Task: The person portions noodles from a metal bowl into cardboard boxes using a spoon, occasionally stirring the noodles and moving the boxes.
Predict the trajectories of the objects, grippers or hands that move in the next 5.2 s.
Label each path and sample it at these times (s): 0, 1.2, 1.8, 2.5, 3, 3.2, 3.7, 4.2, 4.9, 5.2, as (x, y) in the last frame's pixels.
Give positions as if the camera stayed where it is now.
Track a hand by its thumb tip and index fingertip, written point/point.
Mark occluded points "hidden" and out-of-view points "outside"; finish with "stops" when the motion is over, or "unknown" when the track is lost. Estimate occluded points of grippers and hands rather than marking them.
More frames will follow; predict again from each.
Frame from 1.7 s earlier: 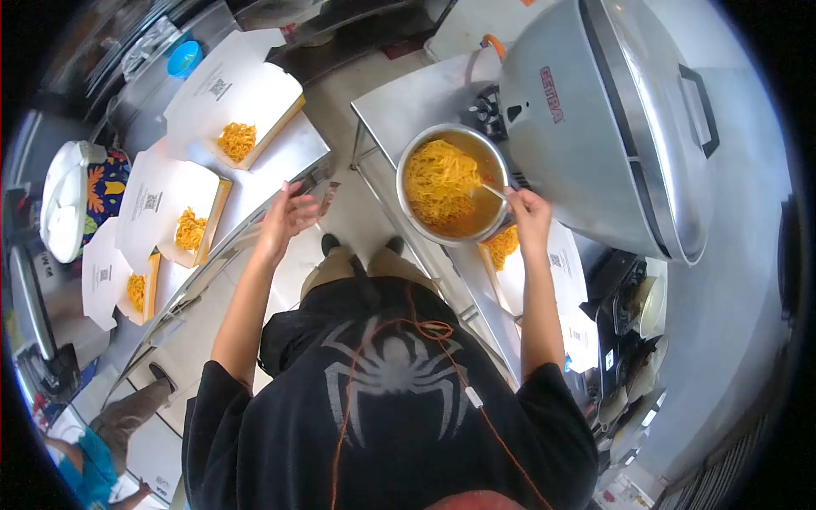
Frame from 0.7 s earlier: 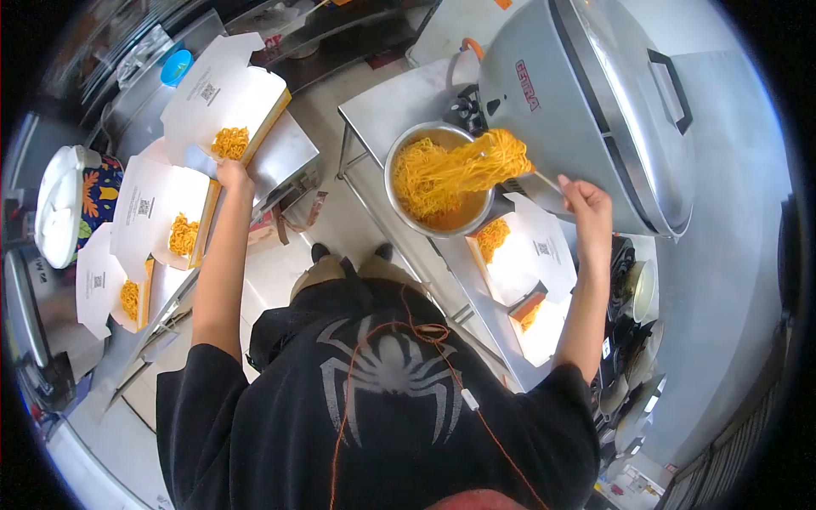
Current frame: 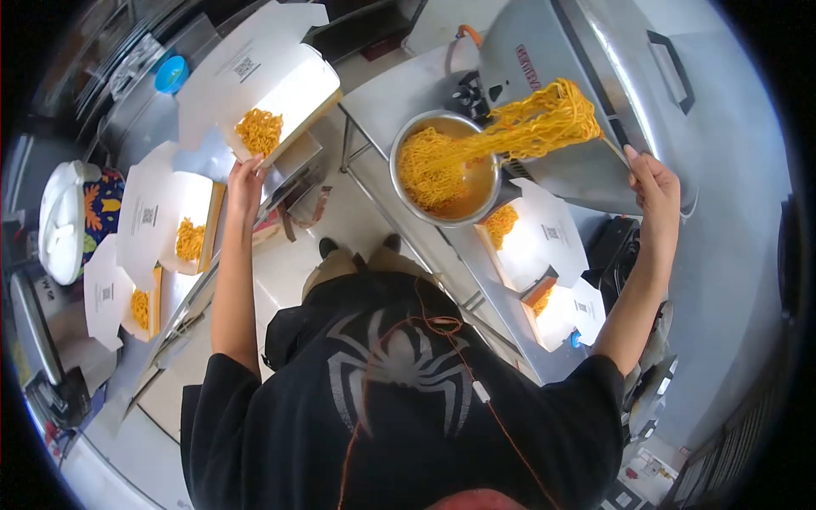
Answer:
white cardboard takeaway box: (272, 96) (342, 106) (370, 101) (389, 92) (315, 100) (299, 101) (267, 104) (262, 112) (270, 104) (269, 104)
metal spoon: (609, 145) hidden hidden outside (264, 51) (198, 108) (201, 122) (230, 131) (203, 115) (200, 111)
clump of yellow noodles: (548, 121) (675, 48) (686, 18) (407, 10) (243, 139) (209, 151) (254, 142) (250, 149) (256, 144) (252, 140)
left hand: (255, 156)/(254, 145) (292, 153)/(301, 142) (311, 145)/(321, 135) (312, 138)/(335, 126) (271, 161)/(289, 142) (253, 165)/(272, 143) (219, 177)/(239, 154) (218, 179)/(237, 159) (223, 175)/(241, 154) (222, 174)/(238, 151)

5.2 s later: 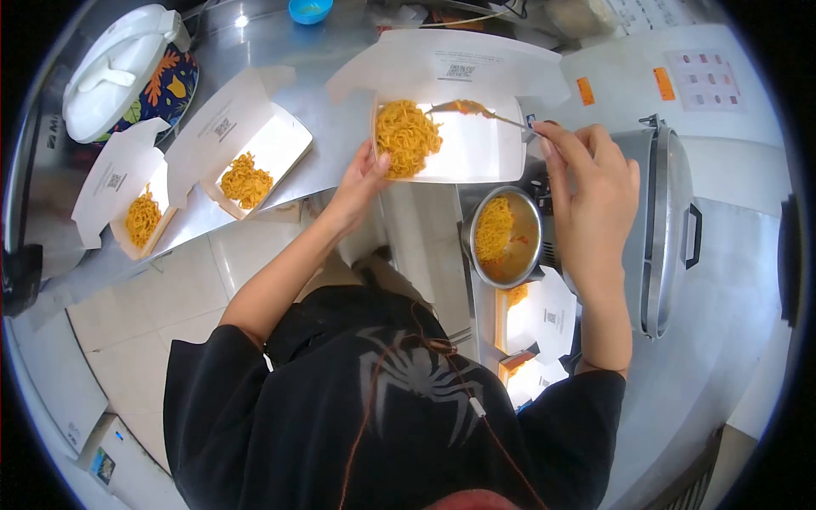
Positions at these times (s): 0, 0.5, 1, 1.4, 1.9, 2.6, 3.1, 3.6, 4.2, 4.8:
white cardboard takeaway box: (449, 120) (403, 106) (350, 88) stops
white cardboard takeaway box: (246, 149) (246, 149) (246, 149) (246, 149) (246, 149) (246, 149) (246, 149) (248, 152) (240, 155) (236, 162)
metal spoon: (487, 115) (542, 185) (531, 242) (532, 243) (514, 244) (520, 249) (528, 251) (545, 256) (578, 256) (587, 250)
clump of yellow noodles: (405, 135) (372, 131) (335, 114) (329, 117) stops
left hand: (384, 152)/(388, 135) (370, 142)/(367, 138) (341, 119)/(332, 123) (400, 156)/(382, 160) (499, 213)/(478, 224) (436, 203)/(430, 215) (216, 192)/(212, 202) (217, 190)/(222, 196) (209, 202)/(215, 202) (192, 214)/(205, 202)
right hand: (548, 152)/(548, 137) (570, 215)/(567, 213) (539, 257)/(541, 257) (538, 255)/(538, 261) (519, 247)/(519, 246) (530, 252)/(528, 263) (538, 257)/(535, 268) (557, 260)/(555, 274) (592, 264)/(590, 281) (600, 258)/(603, 278)

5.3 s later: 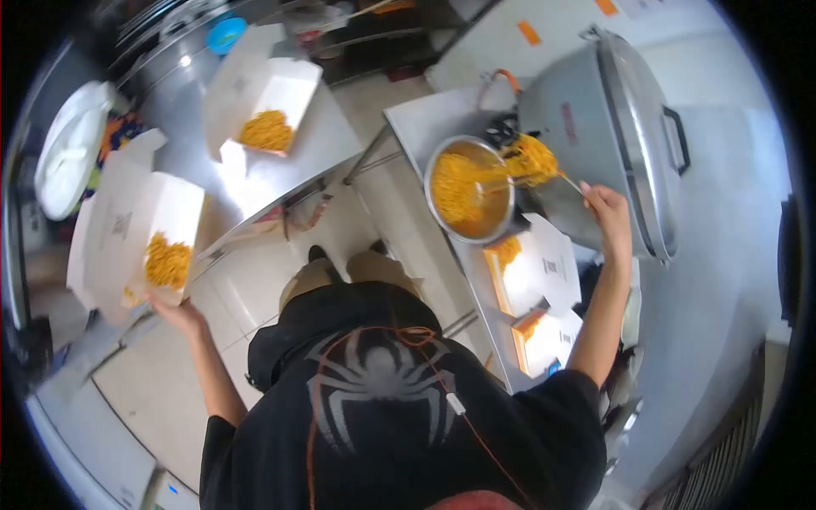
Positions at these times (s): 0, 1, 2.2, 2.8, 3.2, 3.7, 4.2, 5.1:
white cardboard takeaway box: (150, 232) (305, 145) (195, 215) (189, 178) stops
metal spoon: (566, 180) (500, 196) (485, 200) (486, 198) (485, 196) (485, 190) (476, 194) (484, 195)
left hand: (145, 296)/(150, 277) (240, 192)/(257, 174) (181, 255)/(184, 241) (156, 225)/(166, 223) (408, 196)/(403, 187) (428, 177)/(424, 171) stops
right hand: (586, 184)/(591, 208) (508, 200)/(513, 204) (499, 198)/(504, 207) (499, 196)/(504, 203) (497, 196)/(501, 207) (492, 188)/(494, 195) (487, 194)/(490, 201) (491, 195)/(496, 204)

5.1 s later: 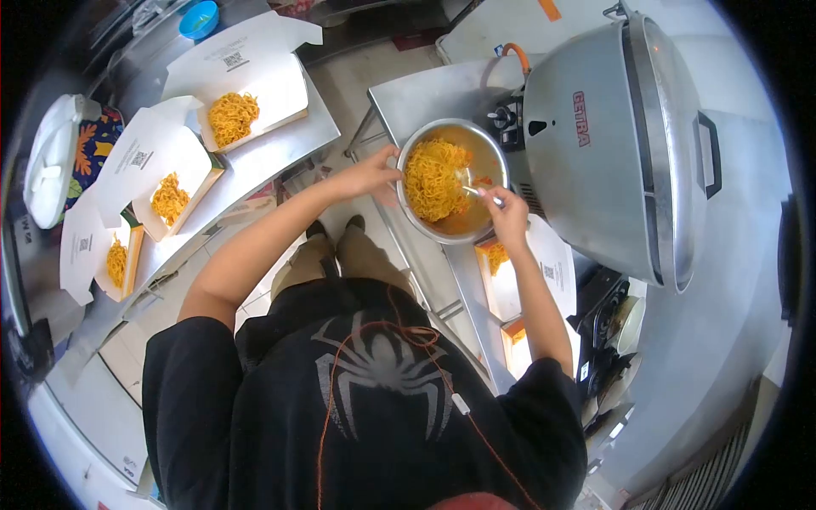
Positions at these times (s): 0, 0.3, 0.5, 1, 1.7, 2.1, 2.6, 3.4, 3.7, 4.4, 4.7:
white cardboard takeaway box: (163, 173) (163, 173) (163, 173) (163, 173) (163, 173) (163, 173) (163, 173) (170, 166) (156, 180) (386, 89) (465, 88)
metal spoon: (474, 191) (472, 188) (480, 193) (504, 195) (575, 209) (600, 212) (659, 206) (748, 182) (760, 183) hidden hidden
clump of yellow noodles: hidden hidden hidden (468, 178) (525, 180) (550, 175) (602, 152) (674, 102) (693, 101) hidden hidden
left hand: (405, 177)/(404, 162) (406, 172)/(406, 162) (406, 172)/(406, 159) (412, 180)/(412, 148) (410, 184)/(410, 149) (406, 187)/(403, 153) (380, 171)/(370, 144) (159, 209)/(162, 208) (145, 235)/(146, 226) (306, 104)/(311, 92) (385, 90)/(391, 78)
right hand: (482, 192)/(488, 202) (478, 188)/(481, 194) (487, 191)/(487, 198) (520, 198)/(519, 212) (593, 216)/(588, 235) (617, 219)/(611, 242) (675, 220)/(665, 248) (761, 213)/(751, 230) (771, 215)/(758, 241) unknown

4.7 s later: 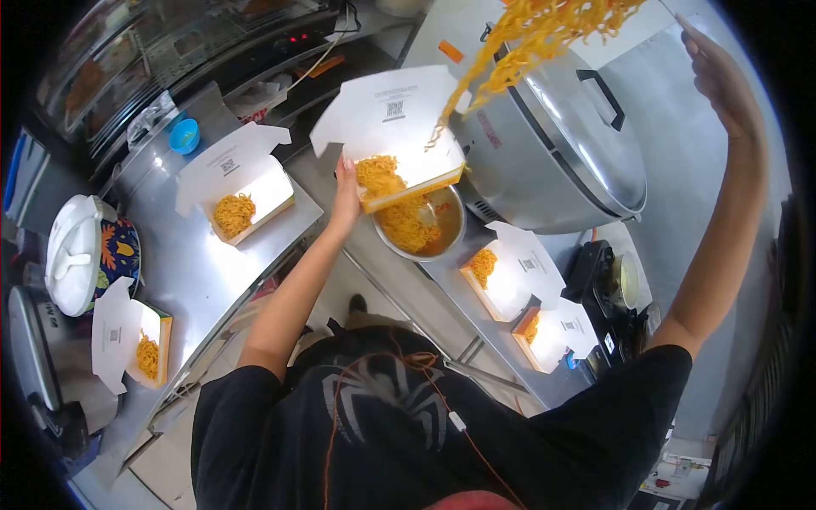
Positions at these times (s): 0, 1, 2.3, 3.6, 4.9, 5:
white cardboard takeaway box: (400, 143) (360, 153) (361, 161) (316, 156) (348, 162) (351, 163)
metal spoon: (666, 8) (349, 163) (422, 102) (501, 159) (454, 208) (452, 208)
clump of yellow noodles: (555, 20) (338, 192) (339, 197) (306, 189) (334, 197) (337, 197)
left hand: (348, 160)/(349, 153) (292, 202)/(309, 183) (292, 200)/(299, 183) (272, 197)/(271, 184) (303, 202)/(296, 189) (306, 202)/(299, 188)
right hand: (690, 32)/(679, 33) (383, 157)/(379, 151) (466, 84)/(493, 103) (527, 152)/(540, 157) (479, 221)/(478, 219) (475, 220)/(473, 220)

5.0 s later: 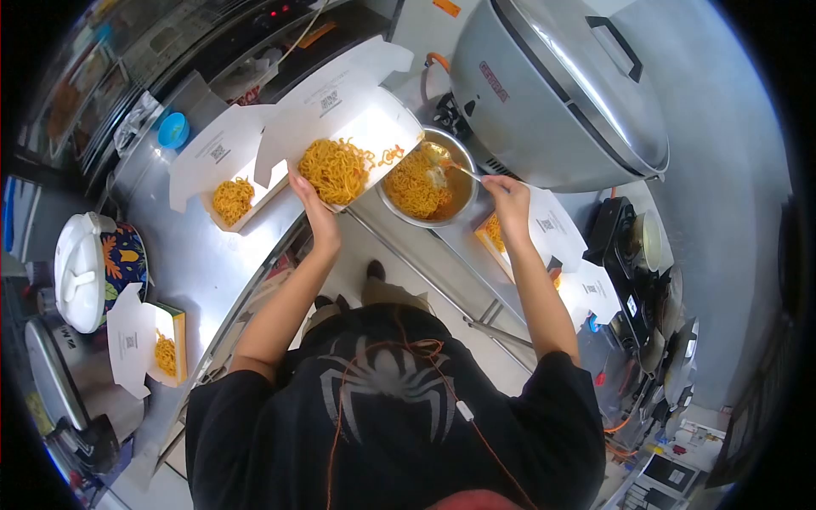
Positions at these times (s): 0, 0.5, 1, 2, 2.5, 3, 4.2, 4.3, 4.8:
white cardboard takeaway box: (347, 131) (338, 141) (279, 163) (178, 244) (171, 247) stops
metal spoon: (462, 170) (396, 128) (279, 205) (445, 191) (448, 165) (433, 163) (461, 180) (469, 179) (482, 169)
clump of yellow noodles: (335, 170) (332, 175) (281, 201) (184, 270) (183, 263) stops
left hand: (299, 180)/(292, 165) (299, 201)/(291, 180) (242, 240)/(241, 215) (158, 286)/(164, 273) (344, 206)/(343, 191) (386, 196)/(370, 165) (376, 196)/(379, 193) (378, 196)/(380, 194) (378, 182)/(379, 188)
right hand: (487, 181)/(485, 182) (445, 151)/(445, 146) (304, 195)/(306, 192) (469, 203)/(469, 202) (467, 160)/(462, 158) (450, 152)/(439, 160) (489, 181)/(472, 183) (494, 177)/(477, 179) (513, 166)/(497, 168)

